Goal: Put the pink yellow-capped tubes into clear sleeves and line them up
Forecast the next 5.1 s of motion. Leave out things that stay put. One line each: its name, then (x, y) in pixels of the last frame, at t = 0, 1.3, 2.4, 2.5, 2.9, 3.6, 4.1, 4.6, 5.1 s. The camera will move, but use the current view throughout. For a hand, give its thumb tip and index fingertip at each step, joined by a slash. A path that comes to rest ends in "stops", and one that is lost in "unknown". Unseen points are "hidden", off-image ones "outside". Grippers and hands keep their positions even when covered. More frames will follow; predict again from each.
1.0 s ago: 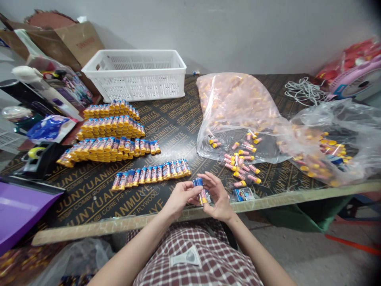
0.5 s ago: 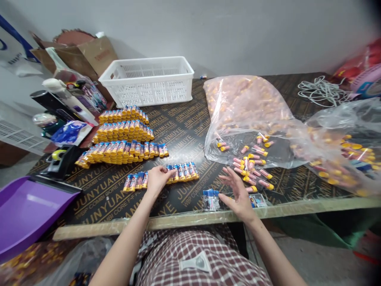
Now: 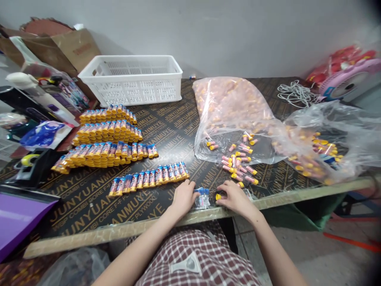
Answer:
pink yellow-capped tube: (221, 197) (212, 177) (208, 181) (206, 181) (195, 183) (202, 198) stops
clear sleeve with blue top: hidden (198, 188) (184, 174) (184, 174) (187, 174) (202, 195) stops
left hand: (198, 192)/(195, 189) (196, 188)/(193, 190) (182, 170)/(181, 174) (181, 169)/(180, 174) (189, 174)/(183, 170) (206, 192)/(205, 194) (205, 192)/(203, 192) stops
right hand: (218, 199)/(217, 192) (218, 185)/(220, 175) (215, 192)/(214, 184) (214, 193)/(212, 185) (207, 196)/(199, 188) (207, 210)/(201, 182) stops

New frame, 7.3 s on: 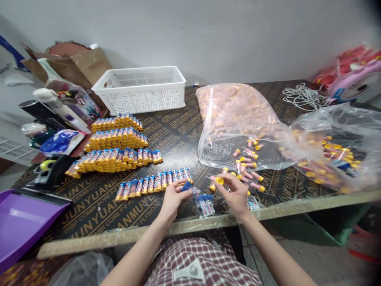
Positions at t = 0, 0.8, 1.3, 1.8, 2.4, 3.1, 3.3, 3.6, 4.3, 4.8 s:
pink yellow-capped tube: (217, 180) (197, 191) (201, 200) (202, 203) (195, 199) hidden hidden hidden hidden hidden
clear sleeve with blue top: (190, 189) (188, 185) (199, 196) (202, 200) (194, 197) hidden hidden hidden hidden hidden
pink yellow-capped tube: (213, 185) (213, 185) (213, 185) (213, 185) (213, 185) (213, 185) (213, 185) (216, 184) (216, 187) (201, 191)
clear sleeve with blue top: hidden hidden hidden hidden hidden hidden hidden (198, 200) (188, 180) (187, 182)
left hand: (194, 191)/(189, 183) (186, 179)/(185, 181) (202, 194)/(204, 197) (204, 198)/(206, 200) (195, 192)/(196, 195) (177, 183)/(174, 188) (200, 200)/(197, 198) (197, 199)/(197, 201) (188, 179)/(185, 179) (183, 176)/(186, 181)
right hand: (216, 184)/(217, 178) (208, 204)/(203, 194) (208, 209)/(208, 182) (209, 214)/(206, 185) (204, 210)/(207, 180) (215, 187)/(216, 178) (209, 187)/(214, 178) (216, 185)/(215, 176) (222, 197)/(221, 188) (212, 203)/(209, 194)

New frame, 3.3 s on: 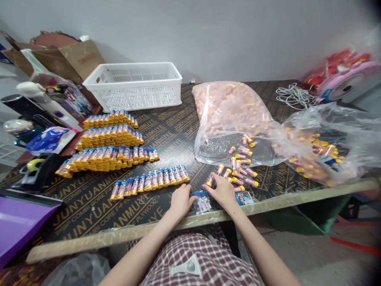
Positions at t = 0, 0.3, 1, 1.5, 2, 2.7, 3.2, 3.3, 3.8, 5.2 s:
pink yellow-capped tube: (210, 181) (213, 180) (214, 182) (199, 186) (199, 195) (202, 199) (194, 198) (186, 195) hidden hidden
clear sleeve with blue top: hidden (195, 197) (185, 177) (184, 179) (196, 191) (201, 197) (197, 196) (190, 193) hidden hidden
pink yellow-capped tube: (220, 170) (220, 170) (220, 170) (220, 170) (220, 170) (220, 170) (220, 170) (220, 170) hidden (213, 182)
left hand: (197, 197)/(194, 195) (194, 196)/(194, 198) (185, 176)/(182, 176) (180, 173)/(183, 178) (198, 189)/(199, 189) (204, 196)/(204, 196) (200, 193)/(200, 195) (190, 188)/(189, 191) (147, 175)/(141, 180) (191, 189)/(185, 182)
right hand: (206, 184)/(210, 174) (212, 182)/(211, 173) (218, 193)/(217, 184) (209, 199)/(206, 190) (205, 202)/(205, 180) (206, 211)/(205, 181) (201, 209)/(203, 179) (200, 206)/(205, 176) (212, 188)/(219, 167) (219, 188)/(215, 181)

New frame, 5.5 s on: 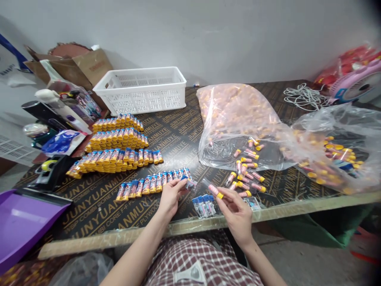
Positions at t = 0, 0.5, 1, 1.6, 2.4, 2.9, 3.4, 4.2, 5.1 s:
pink yellow-capped tube: (213, 189) (205, 193) (198, 192) (204, 204) (205, 205) hidden hidden hidden hidden
clear sleeve with blue top: (189, 184) (187, 183) (189, 184) (202, 201) (204, 202) hidden hidden hidden hidden
pink yellow-capped tube: (230, 179) (230, 179) (230, 179) (230, 179) (230, 179) (230, 179) (229, 179) (220, 174) (207, 193)
clear sleeve with blue top: hidden hidden hidden hidden hidden hidden hidden (200, 203) (188, 185)
left hand: (188, 180)/(187, 182) (183, 177)/(182, 183) (189, 181)/(186, 179) (203, 197)/(206, 201) (206, 200)/(207, 203) (150, 179)/(143, 182) (173, 184)/(172, 188) (198, 200)/(196, 201) (184, 178)/(184, 182)
right hand: (220, 200)/(218, 191) (214, 205)/(209, 195) (211, 207)/(203, 197) (210, 216)/(207, 185) (208, 215)/(211, 183) (218, 196)/(227, 172) (230, 182)/(231, 174) (220, 179)/(218, 167) (216, 207)/(212, 196)

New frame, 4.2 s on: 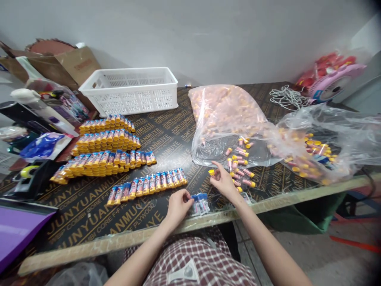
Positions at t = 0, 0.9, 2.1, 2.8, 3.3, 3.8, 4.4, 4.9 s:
pink yellow-capped tube: (213, 172) (200, 191) (199, 205) (192, 202) hidden hidden hidden hidden
clear sleeve with blue top: (194, 202) (182, 184) (199, 202) (192, 199) hidden hidden hidden hidden
pink yellow-capped tube: (223, 186) (223, 186) (223, 186) (223, 186) (225, 185) (226, 184) (215, 188) (212, 189)
left hand: (192, 199)/(190, 200) (178, 178)/(178, 182) (201, 199)/(201, 202) (193, 194)/(193, 198) (131, 185)/(124, 191) (188, 197)/(187, 195) (189, 200)/(186, 201) (186, 200)/(188, 200)
right hand: (213, 177)/(211, 165) (209, 204)/(205, 194) (204, 216)/(202, 185) (199, 214)/(203, 182) (208, 195)/(215, 172) (228, 185)/(221, 178) (214, 190)/(209, 185) (210, 190)/(210, 187)

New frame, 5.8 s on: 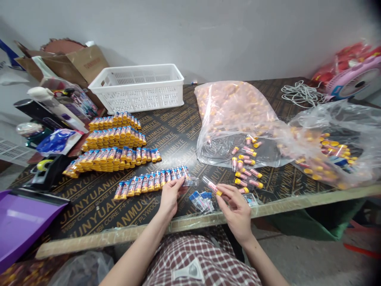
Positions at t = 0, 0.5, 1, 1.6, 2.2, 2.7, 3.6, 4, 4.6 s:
pink yellow-capped tube: (213, 187) (198, 192) (198, 198) (203, 203) (203, 202) (193, 189) hidden hidden hidden
clear sleeve with blue top: (190, 182) (189, 185) (192, 185) (202, 199) (203, 200) (193, 186) hidden hidden hidden
pink yellow-capped tube: (243, 191) (243, 191) (243, 191) (243, 191) (243, 191) (243, 191) hidden hidden (220, 188)
left hand: (186, 178)/(186, 181) (187, 178)/(187, 179) (193, 183)/(195, 188) (205, 196)/(206, 195) (206, 195)/(206, 196) (195, 181)/(191, 178) (196, 197)/(191, 196) (193, 196)/(194, 199) (195, 196)/(190, 193)
right hand: (220, 197)/(216, 188) (210, 204)/(203, 195) (208, 205)/(208, 183) (209, 214)/(203, 185) (209, 215)/(207, 183) (197, 204)/(203, 172) (222, 184)/(219, 176) (228, 190)/(227, 191) (218, 191)/(217, 187)

